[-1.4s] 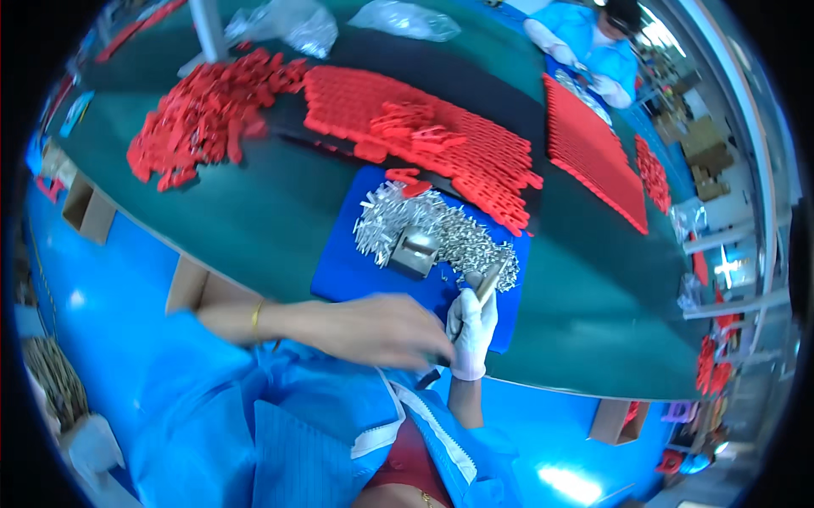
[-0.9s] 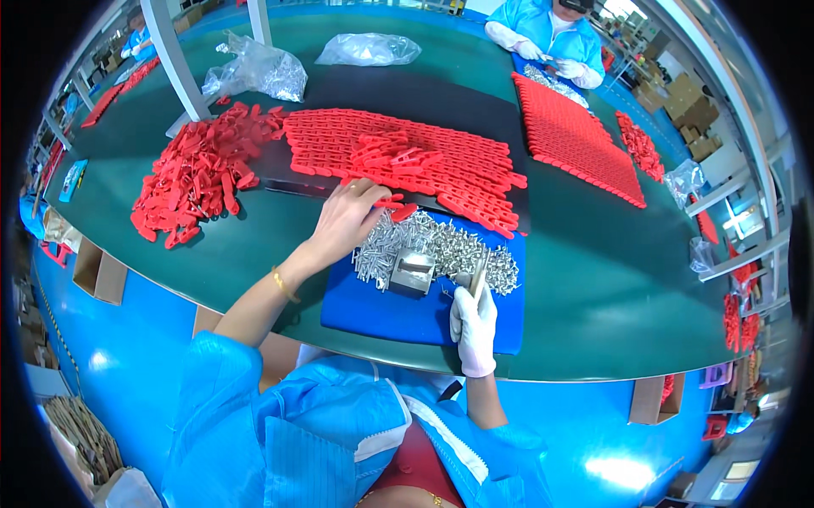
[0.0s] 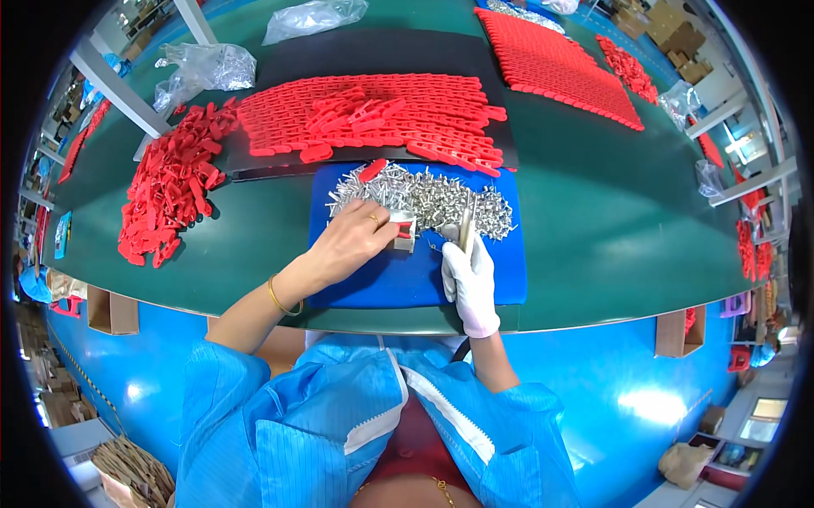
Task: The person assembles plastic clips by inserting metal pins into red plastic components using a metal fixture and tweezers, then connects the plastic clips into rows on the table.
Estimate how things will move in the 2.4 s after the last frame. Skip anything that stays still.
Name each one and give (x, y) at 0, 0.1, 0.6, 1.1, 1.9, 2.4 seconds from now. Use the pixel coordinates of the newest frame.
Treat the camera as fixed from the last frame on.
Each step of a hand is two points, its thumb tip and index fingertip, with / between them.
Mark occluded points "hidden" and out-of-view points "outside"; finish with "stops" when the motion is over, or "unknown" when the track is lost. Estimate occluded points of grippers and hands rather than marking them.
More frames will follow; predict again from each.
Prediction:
metal tweezers: (467, 225) (467, 224) (475, 221) (484, 232) (445, 245) (419, 252)
small metal pin: hidden hidden hidden hidden (411, 237) (383, 237)
left hand: (385, 239)/(386, 231) (379, 240)/(383, 231) (383, 250)/(388, 234) (429, 252)/(428, 248) (393, 245)/(407, 237) (369, 245)/(384, 241)
right hand: (448, 247)/(444, 232) (448, 248)/(444, 232) (457, 244)/(449, 230) (466, 245)/(459, 232) (442, 263)/(443, 241) (427, 277)/(428, 249)

